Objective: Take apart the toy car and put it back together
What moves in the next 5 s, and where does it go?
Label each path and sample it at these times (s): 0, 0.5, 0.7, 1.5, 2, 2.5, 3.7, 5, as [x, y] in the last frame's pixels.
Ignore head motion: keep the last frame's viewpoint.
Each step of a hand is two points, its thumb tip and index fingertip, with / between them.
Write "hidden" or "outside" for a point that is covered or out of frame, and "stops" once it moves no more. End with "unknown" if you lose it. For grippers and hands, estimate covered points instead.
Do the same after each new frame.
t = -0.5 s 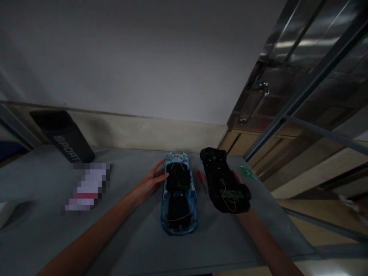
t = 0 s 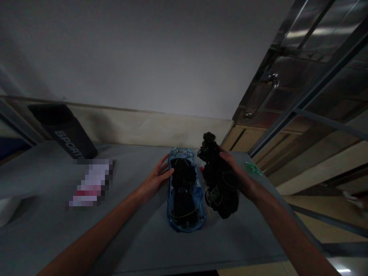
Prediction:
black toy car chassis: [218, 176] [188, 188] [187, 190] [184, 191] stops
right hand: [216, 150]/[207, 146] [174, 173]/[184, 158] [174, 173]/[184, 163] [200, 183]/[200, 185] [200, 182]/[198, 186] [199, 177]/[197, 182] [194, 177]/[196, 178] [210, 177]/[213, 178]

